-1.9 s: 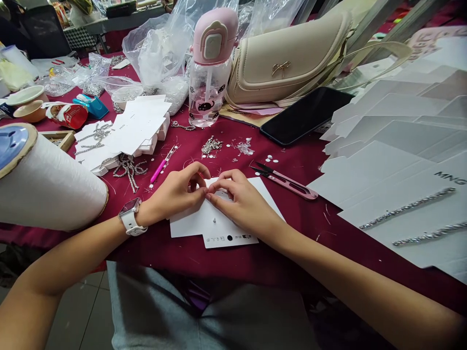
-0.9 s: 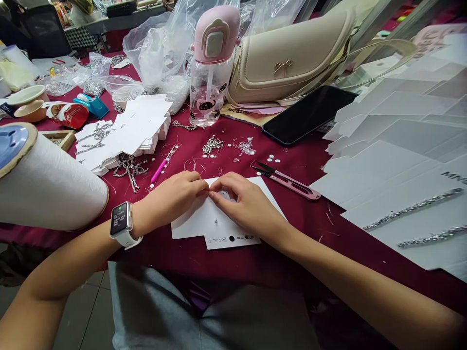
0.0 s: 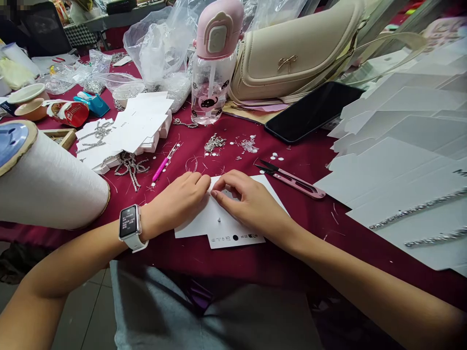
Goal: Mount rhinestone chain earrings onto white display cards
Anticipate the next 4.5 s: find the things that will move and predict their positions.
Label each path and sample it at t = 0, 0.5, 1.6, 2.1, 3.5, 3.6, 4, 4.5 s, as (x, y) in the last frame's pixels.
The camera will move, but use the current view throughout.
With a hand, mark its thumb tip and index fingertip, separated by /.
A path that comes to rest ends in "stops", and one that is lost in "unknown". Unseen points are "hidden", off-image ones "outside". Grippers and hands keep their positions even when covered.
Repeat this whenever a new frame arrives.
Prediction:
left hand: (206, 195)/(203, 195) (205, 195)/(203, 194) (196, 195)/(188, 202) (195, 193)/(188, 199) (177, 161)/(181, 156) (173, 158)/(174, 156) (187, 168)/(179, 167) (177, 153)/(180, 154)
right hand: (214, 191)/(214, 194) (215, 191)/(214, 194) (227, 194)/(226, 199) (229, 195)/(230, 200) unknown

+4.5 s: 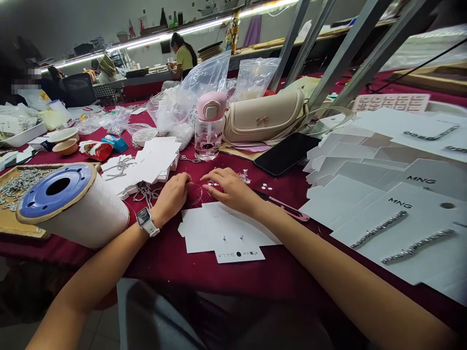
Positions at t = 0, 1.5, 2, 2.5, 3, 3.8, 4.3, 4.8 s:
white display card with rhinestone chain earrings: (230, 229) (236, 237) (245, 246) (245, 200) (240, 167) (225, 187) (229, 195) (233, 201)
left hand: (190, 184)/(191, 185) (214, 209)/(222, 208) (222, 220)/(229, 222) (199, 184)/(206, 174) (227, 208)/(221, 200) (227, 203)/(227, 215) (232, 210)/(232, 208) (236, 217)/(238, 209)
right hand: (205, 186)/(200, 183) (283, 315)/(259, 316) (287, 307)/(258, 291) (264, 179)/(259, 183) (262, 123)/(250, 133) (249, 155)/(236, 157) (245, 190)/(239, 193) (244, 191)/(240, 197)

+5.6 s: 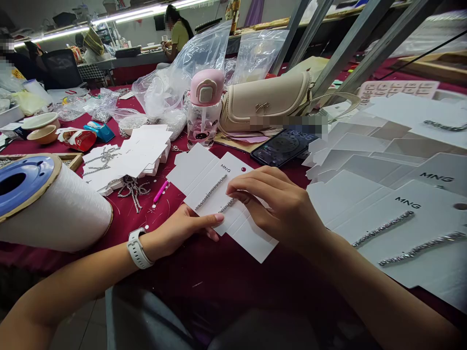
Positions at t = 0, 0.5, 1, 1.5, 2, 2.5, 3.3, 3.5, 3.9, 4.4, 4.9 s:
white display card with rhinestone chain earrings: (225, 199) (225, 199) (225, 199) (222, 199) (216, 192) stops
left hand: (226, 218)/(229, 211) (228, 218)/(226, 215) (224, 217)/(224, 216) (224, 214)/(225, 212) (221, 208)/(217, 220) (221, 207)/(220, 216) (219, 206)/(214, 219) (218, 205)/(215, 218) (219, 206)/(214, 218) (219, 206)/(216, 215) (220, 206)/(217, 209)
right hand: (235, 190)/(230, 195) (235, 189)/(230, 195) (239, 190)/(229, 197) (230, 196)/(224, 200) (237, 194)/(230, 197) (228, 194)/(222, 199) stops

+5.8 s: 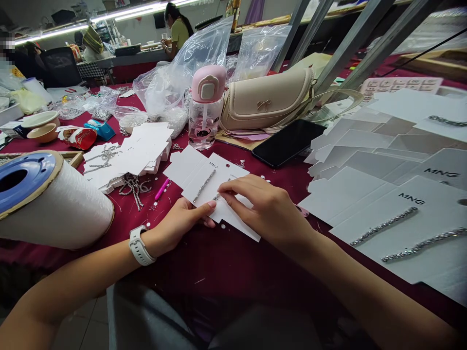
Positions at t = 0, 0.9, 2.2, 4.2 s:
white display card with rhinestone chain earrings: (216, 191) (215, 191) (238, 187) (222, 226)
left hand: (221, 202)/(214, 221) (221, 202)/(214, 220) (207, 214)/(224, 204) (214, 228)/(215, 227)
right hand: (225, 193)/(219, 195) (224, 195)/(217, 198) (254, 164)/(251, 162) (252, 214)/(231, 208)

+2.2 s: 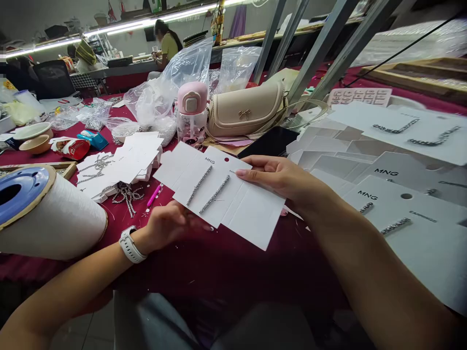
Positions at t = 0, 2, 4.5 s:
white display card with rhinestone chain earrings: (219, 193) (208, 229) (199, 229)
left hand: (192, 218)/(207, 209) (202, 232)/(204, 230) unknown
right hand: (231, 173)/(230, 170) (229, 217)/(212, 212) (219, 228)/(212, 228)

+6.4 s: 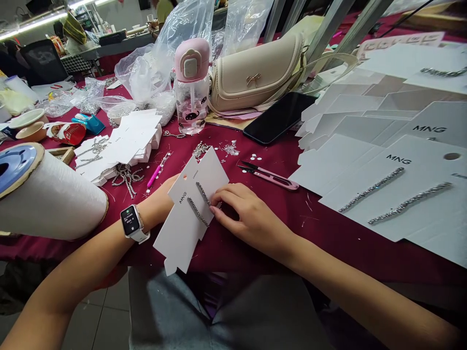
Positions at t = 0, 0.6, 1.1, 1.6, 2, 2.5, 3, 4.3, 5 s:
white display card with rhinestone chain earrings: (193, 209) (206, 208) (236, 211) (241, 219) (230, 214) (227, 207) (224, 202) stops
right hand: (212, 207)/(212, 209) (205, 269)/(223, 202) (247, 250)/(242, 224) (273, 218)/(282, 180) (226, 220)/(224, 221) (218, 211)/(218, 215) (218, 206)/(216, 211) (226, 201)/(227, 205) (227, 200)/(218, 204)

